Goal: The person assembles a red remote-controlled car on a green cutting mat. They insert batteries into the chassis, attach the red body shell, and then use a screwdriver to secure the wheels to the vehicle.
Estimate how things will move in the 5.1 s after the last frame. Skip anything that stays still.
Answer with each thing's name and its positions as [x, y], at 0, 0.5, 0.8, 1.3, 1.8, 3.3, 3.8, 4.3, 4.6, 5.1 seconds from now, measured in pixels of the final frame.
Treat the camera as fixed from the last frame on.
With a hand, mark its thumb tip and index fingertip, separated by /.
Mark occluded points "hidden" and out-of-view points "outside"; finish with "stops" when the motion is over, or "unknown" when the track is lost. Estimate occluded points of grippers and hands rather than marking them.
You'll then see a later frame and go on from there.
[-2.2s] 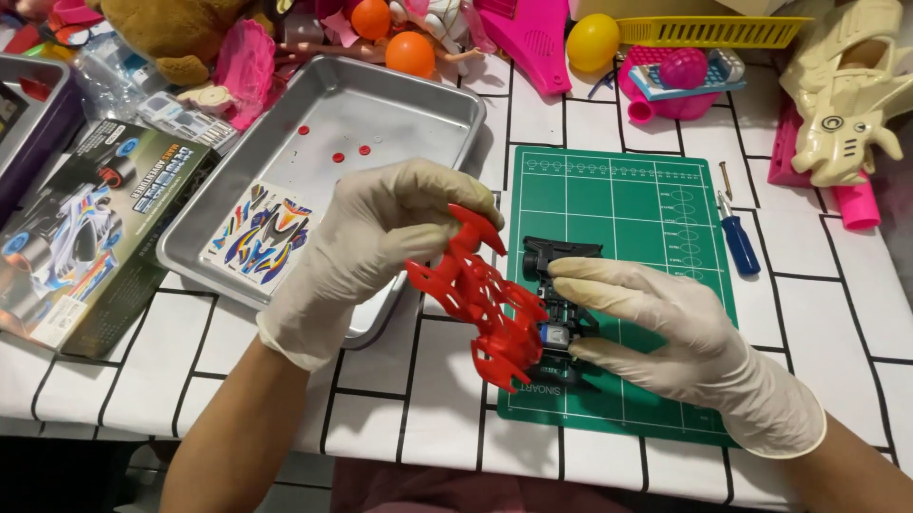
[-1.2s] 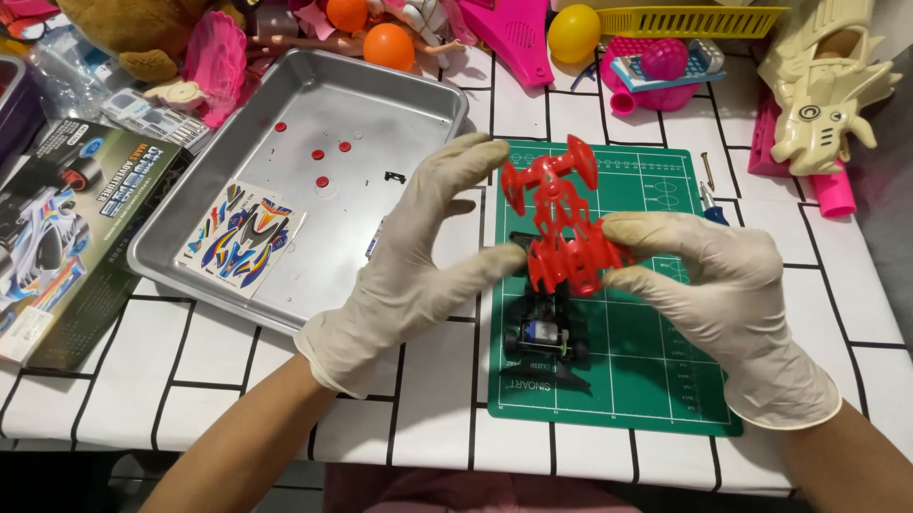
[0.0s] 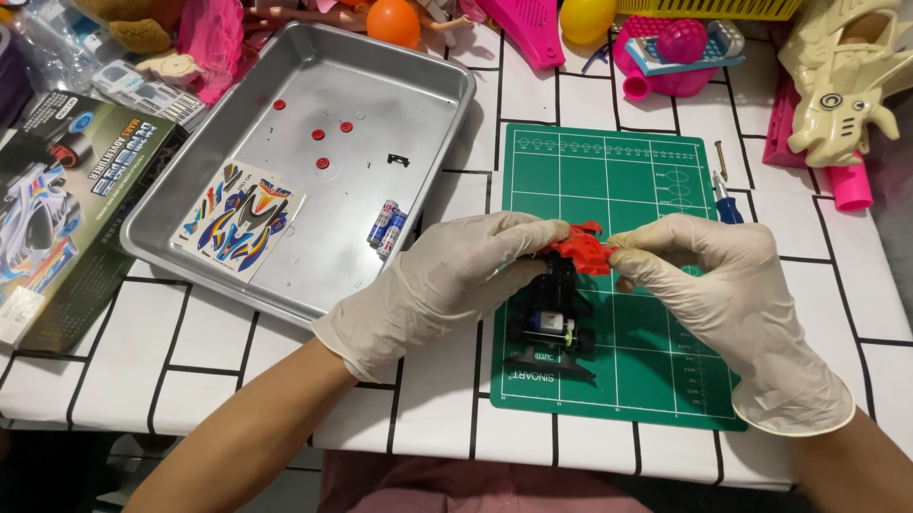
red car body shell: [582, 249] [582, 252] [576, 255] [564, 268] [557, 271] [552, 274] [555, 281] [553, 285] [550, 287] [555, 280]
black car chassis: [551, 316] [550, 318] [552, 318] [552, 308] [553, 301] [545, 295] [547, 296] [546, 299] [545, 301] [548, 294]
left hand: [535, 266]/[567, 226] [537, 268]/[565, 230] [535, 272]/[563, 235] [544, 323]/[567, 238] [529, 307]/[556, 243] [550, 294]/[505, 181] [558, 307]/[557, 240] [556, 307]/[558, 231] [554, 300]/[550, 244] [558, 288]/[554, 246]
right hand: [614, 263]/[613, 248] [613, 267]/[612, 254] [608, 277]/[610, 264] [592, 316]/[593, 299] [579, 324]/[593, 291] [560, 343]/[564, 211] [555, 368]/[579, 218] [562, 371]/[571, 237] [560, 376]/[575, 230] [569, 362]/[585, 219]

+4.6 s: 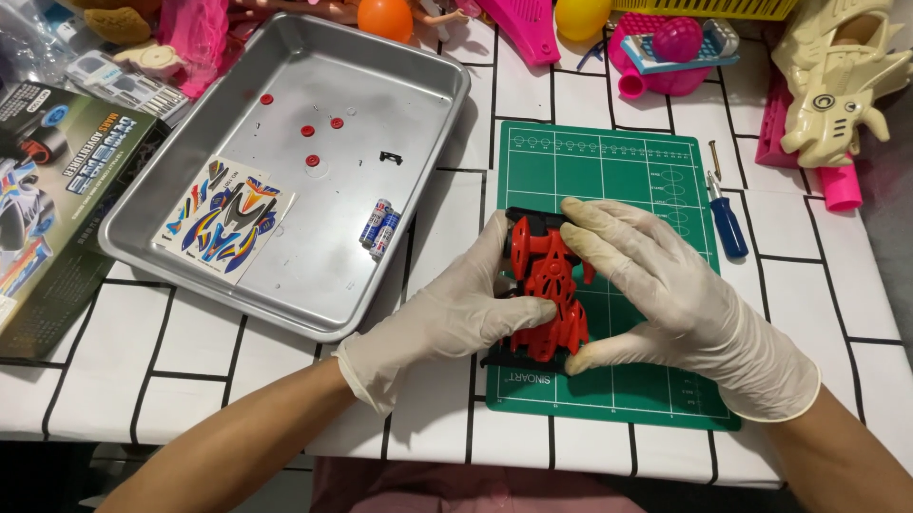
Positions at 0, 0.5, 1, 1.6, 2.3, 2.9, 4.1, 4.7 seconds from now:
left hand: [552, 302]/[547, 244] [557, 290]/[551, 246] [561, 290]/[543, 232] [557, 279]/[544, 237] [565, 289]/[540, 240] [543, 277]/[545, 237] stops
right hand: [558, 378]/[574, 231] [566, 364]/[584, 219] [542, 343]/[579, 215] [562, 399]/[575, 212] [532, 352]/[575, 220] [544, 357]/[585, 216] [551, 365]/[567, 212] [545, 361]/[559, 218]

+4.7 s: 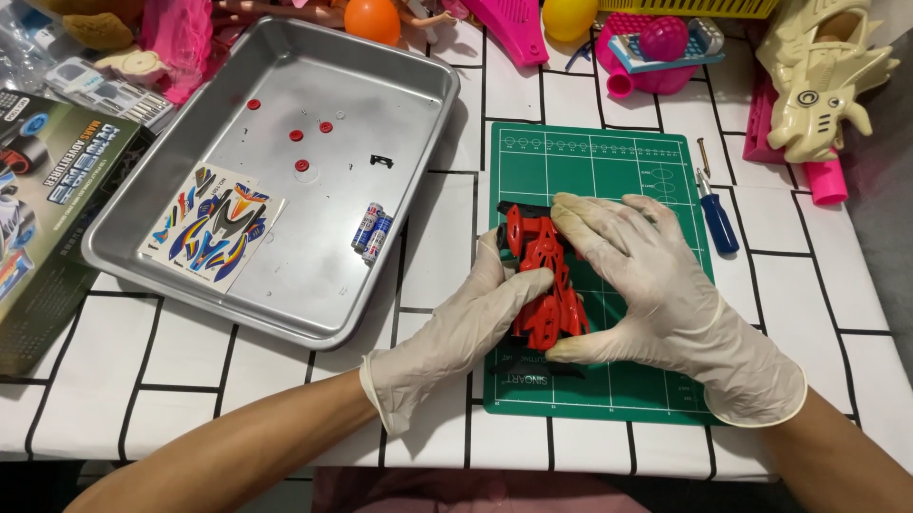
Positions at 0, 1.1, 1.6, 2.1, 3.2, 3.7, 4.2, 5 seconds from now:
red car body shell: [544, 279] [551, 266] [538, 259] stops
black car chassis: [541, 294] [548, 281] [537, 274] [534, 272] [535, 284] [535, 284] [535, 284] [537, 300]
small black plastic clip: [381, 160] [381, 160] [381, 160] [381, 160] [381, 160] [403, 140] [553, 288] hidden
left hand: [545, 273]/[533, 237] [556, 277]/[559, 268] [547, 269]/[555, 233] [548, 271]/[494, 175] [349, 141]/[366, 123] [394, 138]/[400, 137] [547, 308]/[555, 296] [513, 370]/[531, 279]
right hand: [544, 360]/[555, 216] [545, 354]/[575, 201] [568, 322]/[584, 197] [553, 316]/[557, 211] [577, 271]/[566, 205] [580, 260]/[580, 213] [565, 298]/[558, 285] [574, 303]/[553, 302]

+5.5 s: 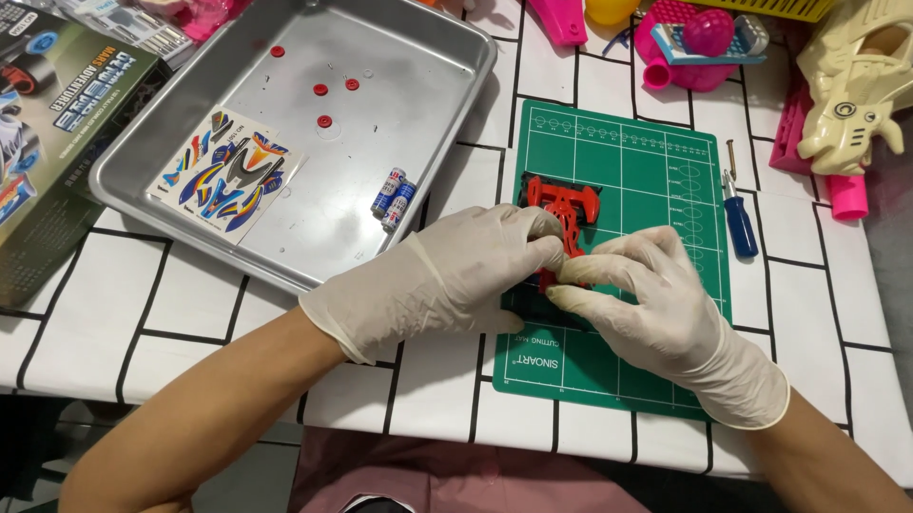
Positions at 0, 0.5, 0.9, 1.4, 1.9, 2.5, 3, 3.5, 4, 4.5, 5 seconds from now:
black car chassis: [549, 282] [541, 279] [538, 277] [539, 278] [539, 281] [540, 274] [547, 276] [554, 259] stops
small red roller wheel: [324, 121] [324, 121] [324, 121] [324, 121] [324, 121] [324, 121] [324, 121] [324, 121] [380, 173] [439, 228] [503, 288]
left hand: [498, 296]/[543, 267] [510, 325]/[544, 268] [511, 319]/[541, 272] [509, 306]/[539, 269] [513, 319]/[544, 266] [510, 304]/[543, 264] [516, 324]/[551, 265] [498, 153]/[480, 159] [314, 129]/[332, 121] [333, 88]/[342, 83] [505, 303]/[521, 284]
right hand: [579, 280]/[552, 289] [566, 294]/[546, 298] [551, 309]/[537, 309] [554, 283]/[554, 303] [551, 280]/[566, 305] [561, 274]/[557, 292] [565, 278]/[570, 273] [603, 233]/[604, 216] [614, 226]/[616, 212] [626, 218]/[629, 203] [609, 228]/[611, 211]

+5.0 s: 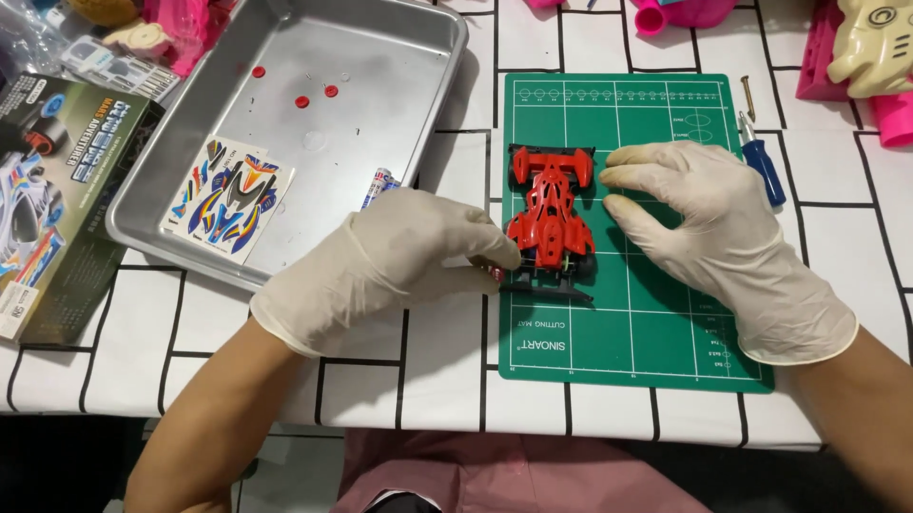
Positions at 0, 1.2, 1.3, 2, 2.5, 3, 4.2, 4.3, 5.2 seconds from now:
small red roller wheel: [301, 101] [301, 101] [301, 101] [408, 111] [500, 119] [515, 142] stops
small red roller wheel: [331, 91] [331, 91] [331, 91] [331, 91] [331, 91] [331, 91] [331, 91] [331, 91] [512, 119]
left hand: [498, 288]/[514, 266] [503, 250]/[506, 264] [430, 211]/[454, 190] [296, 92]/[307, 90] [490, 127]/[520, 103] [503, 144]/[524, 126] [413, 41]/[437, 32] [336, 32]/[347, 26] [413, 71]/[428, 51]
right hand: [603, 195]/[602, 177] [599, 208]/[599, 184] [605, 200]/[602, 177] [616, 197]/[614, 174] [610, 200]/[608, 175] [607, 200]/[604, 181] [608, 204]/[605, 184] [607, 207]/[605, 183] [626, 179]/[626, 164]

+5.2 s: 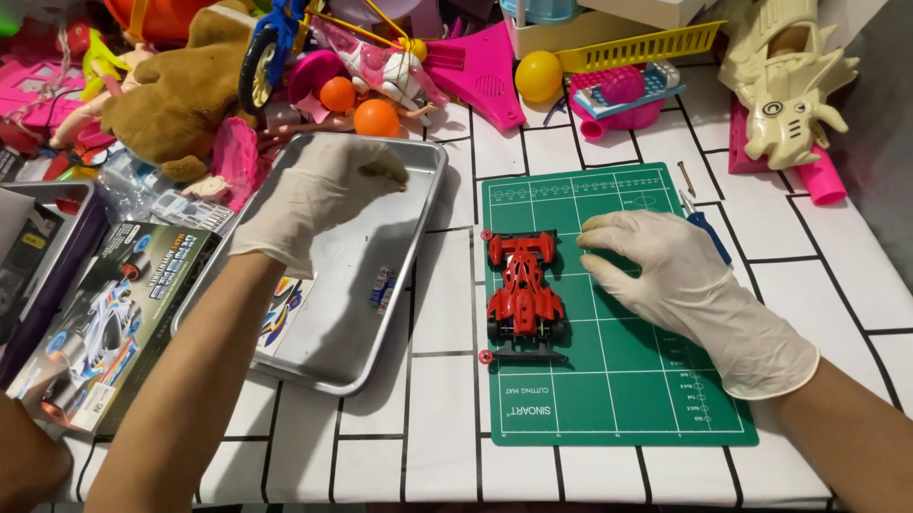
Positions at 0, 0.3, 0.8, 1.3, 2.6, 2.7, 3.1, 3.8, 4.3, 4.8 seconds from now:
small red roller wheel: [483, 217] [543, 221] [558, 228] [558, 228] [558, 238] stops
small red roller wheel: [291, 201] [291, 201] [291, 201] [291, 201] [291, 201] [291, 201] [291, 201] [303, 184] [311, 171] [558, 346]
left hand: [403, 191]/[414, 175] [540, 216]/[559, 208] [556, 223]/[572, 217] [557, 224]/[571, 221] [556, 232]/[572, 230] [555, 232]/[573, 231] [447, 161]/[462, 157] [292, 185]/[284, 186] [306, 169]/[296, 178] [543, 350]/[539, 346]

